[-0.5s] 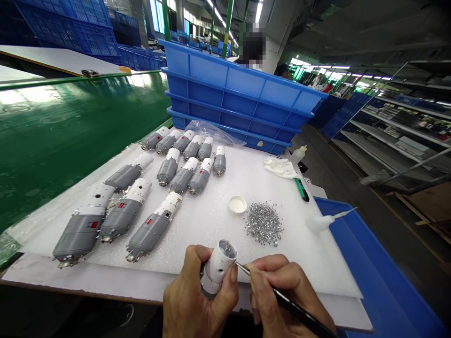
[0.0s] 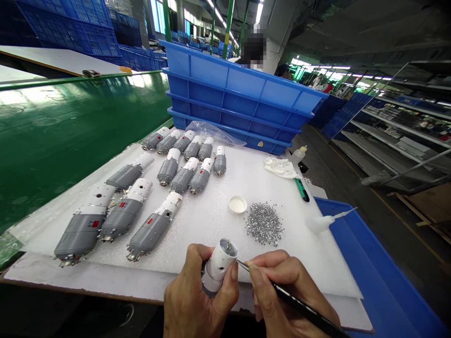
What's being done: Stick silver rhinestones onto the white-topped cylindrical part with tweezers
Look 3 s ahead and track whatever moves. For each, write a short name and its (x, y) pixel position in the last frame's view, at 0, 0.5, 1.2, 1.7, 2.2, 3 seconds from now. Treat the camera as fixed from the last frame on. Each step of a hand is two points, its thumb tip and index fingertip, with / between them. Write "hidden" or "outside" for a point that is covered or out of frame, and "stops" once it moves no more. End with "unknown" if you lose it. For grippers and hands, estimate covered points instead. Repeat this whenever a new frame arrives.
white-topped grey cylindrical part: (218, 267) (218, 265) (220, 286) (216, 271) (215, 270) (218, 274)
black tweezers: hidden hidden (332, 287) (295, 250) (297, 256) hidden
left hand: (228, 259)/(215, 263) (226, 259)/(214, 263) (224, 246)/(246, 295) (251, 264)/(235, 263) (242, 252)/(230, 254) (245, 252)/(232, 246)

